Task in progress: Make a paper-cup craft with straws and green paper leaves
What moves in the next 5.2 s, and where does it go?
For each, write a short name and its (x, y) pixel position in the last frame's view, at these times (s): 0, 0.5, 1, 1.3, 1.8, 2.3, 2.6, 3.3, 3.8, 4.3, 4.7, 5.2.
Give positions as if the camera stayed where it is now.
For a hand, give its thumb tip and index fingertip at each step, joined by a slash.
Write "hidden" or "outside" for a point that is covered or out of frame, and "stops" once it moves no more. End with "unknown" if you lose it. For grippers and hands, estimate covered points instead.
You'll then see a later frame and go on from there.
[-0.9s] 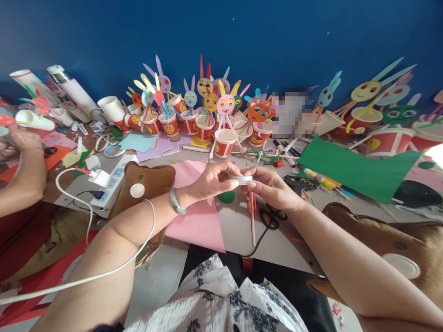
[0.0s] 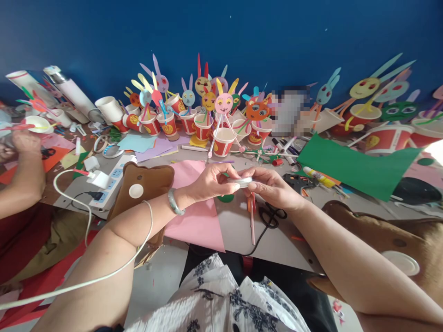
clear tape roll: (242, 182) (243, 183) (245, 184) (242, 187) (241, 189) (241, 190) (242, 189) (242, 189) (245, 181) (247, 173) stops
left hand: (239, 186)/(237, 183) (240, 187)/(237, 183) (245, 188)/(235, 183) (242, 194)/(231, 187) (245, 196)/(230, 189) (245, 189)/(232, 188) (246, 194)/(232, 189) (247, 186)/(233, 188) (242, 178)/(233, 180) (238, 174)/(238, 174) (235, 173)/(235, 176) (232, 172)/(234, 175)
right hand: (249, 185)/(243, 181) (249, 186)/(242, 183) (251, 186)/(247, 180) (246, 191)/(244, 184) (245, 191)/(242, 186) (248, 189)/(245, 185) (246, 190)/(244, 187) (249, 187)/(245, 183) (247, 187)/(248, 178) (244, 177)/(250, 172) (244, 176)/(247, 172) (245, 177)/(246, 173)

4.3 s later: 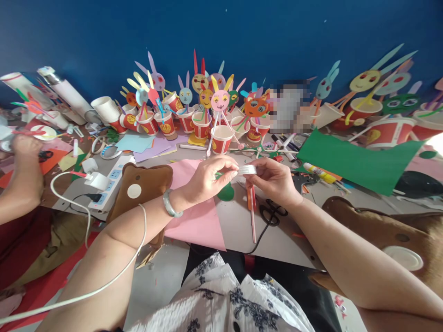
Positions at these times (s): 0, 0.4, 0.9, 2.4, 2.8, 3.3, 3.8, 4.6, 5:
clear tape roll: (246, 171) (246, 170) (245, 171) (246, 168) (249, 169) (243, 177) (242, 178) (244, 175) (238, 169)
left hand: (237, 172)/(237, 172) (235, 171)/(234, 174) (231, 170)/(233, 174) (228, 163)/(227, 165) (240, 175)/(241, 166) (242, 185)/(236, 178) (240, 179)/(230, 177) (246, 184)/(237, 174) (236, 165)/(236, 165)
right hand: (244, 175)/(249, 170) (243, 174)/(246, 170) (245, 174)/(245, 170) (246, 174)/(250, 171) (246, 171)/(249, 167) (244, 177)/(236, 165) (243, 178)/(234, 162) (243, 177)/(235, 166) (240, 179)/(237, 165)

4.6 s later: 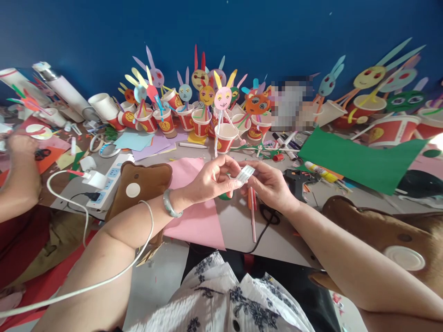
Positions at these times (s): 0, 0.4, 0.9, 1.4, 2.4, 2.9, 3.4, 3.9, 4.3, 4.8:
clear tape roll: (244, 174) (238, 168) (223, 157) (224, 153) (222, 151) (226, 156) (232, 158) (231, 158) (231, 157) (229, 155)
purple thread snips: hidden hidden hidden hidden hidden hidden hidden hidden (295, 121) (250, 169)
black-handled scissors: (270, 214) (270, 214) (270, 214) (267, 204) (262, 199) stops
pink and orange straws: (253, 208) (253, 208) (253, 208) (252, 204) (239, 197) stops
large green paper sheet: (360, 160) (360, 160) (360, 160) (360, 160) (360, 160) (360, 160) (380, 157) (371, 158) (361, 160) (361, 160)
left hand: (246, 183)/(237, 173) (237, 164)/(237, 164) (220, 149)/(223, 151) (220, 150)/(220, 150) (221, 149)/(219, 149) (225, 154)/(224, 152) (231, 160)/(228, 157) (234, 160)/(227, 156) (233, 160)/(226, 155) (226, 158)/(225, 154)
right hand: (244, 176)/(235, 165) (240, 178)/(238, 164) (258, 181)/(261, 183) (260, 205)/(264, 203) (256, 184)/(253, 182) (265, 168)/(266, 168) (286, 139)/(294, 139) unknown

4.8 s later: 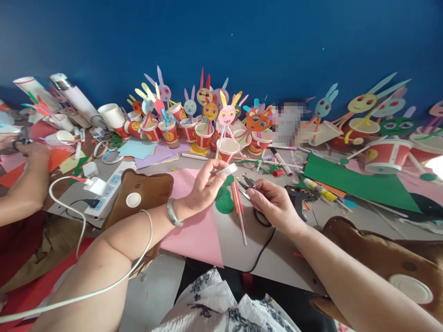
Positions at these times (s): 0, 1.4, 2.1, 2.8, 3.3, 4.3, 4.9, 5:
clear tape roll: (230, 170) (233, 181) (232, 177) (235, 181) (240, 187) (233, 175) stops
purple thread snips: (250, 184) (251, 191) (256, 185) (258, 196) (264, 189) (252, 185) stops
left hand: (227, 172)/(226, 168) (238, 183)/(235, 183) (229, 169)/(228, 178) (235, 178)/(233, 181) (232, 171)/(229, 180) (236, 183)/(231, 177) (235, 184)/(230, 180) (235, 185)/(230, 181)
right hand: (247, 188)/(252, 196) (244, 191)/(255, 200) (247, 187)/(262, 197) (243, 198)/(260, 204) (244, 193)/(254, 192) (250, 188)/(254, 199) stops

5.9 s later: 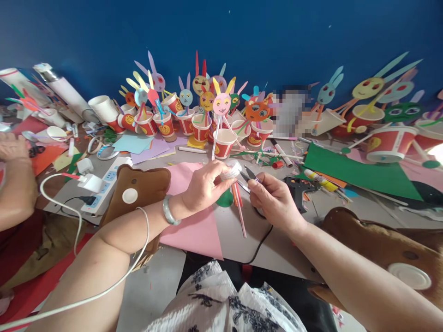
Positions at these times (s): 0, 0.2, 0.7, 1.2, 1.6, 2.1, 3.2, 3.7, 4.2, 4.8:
left hand: (237, 180)/(230, 177) (237, 180)/(229, 178) (237, 183)/(229, 180) (238, 183)/(230, 181) (239, 184)/(231, 181) (240, 185)/(231, 181) (241, 186)/(230, 183) (241, 185)/(230, 184) (243, 187)/(231, 183) (238, 184)/(233, 179)
right hand: (250, 180)/(255, 190) (249, 179)/(255, 189) (249, 178)/(255, 188) (249, 177)/(256, 188) (249, 178)/(256, 189) (249, 180)/(255, 190) (250, 183)/(256, 191) (252, 177)/(258, 189) (251, 180)/(259, 190) (254, 171)/(249, 191)

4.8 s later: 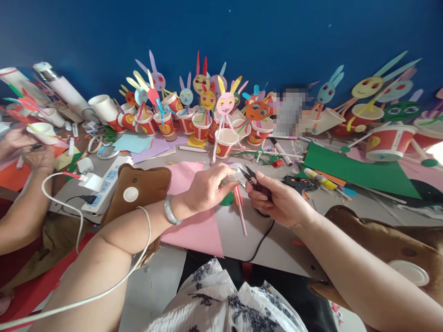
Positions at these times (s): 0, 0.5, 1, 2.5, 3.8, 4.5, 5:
clear tape roll: (235, 175) (238, 176) (243, 181) (248, 182) (270, 158) (259, 163) (268, 160)
purple thread snips: (255, 182) (268, 173) (278, 179) (266, 179) (301, 159) (285, 160) (299, 158)
left hand: (238, 182)/(233, 178) (241, 187)/(237, 179) (246, 195)/(243, 181) (233, 173)/(231, 174) (221, 158)/(217, 164) (228, 180)/(220, 183) (217, 161)/(223, 164)
right hand: (254, 170)/(250, 190) (268, 166)/(266, 184) (247, 185)/(260, 184) (246, 184)/(255, 178) (271, 161)/(288, 172) (263, 166)/(277, 175) (270, 162)/(286, 173)

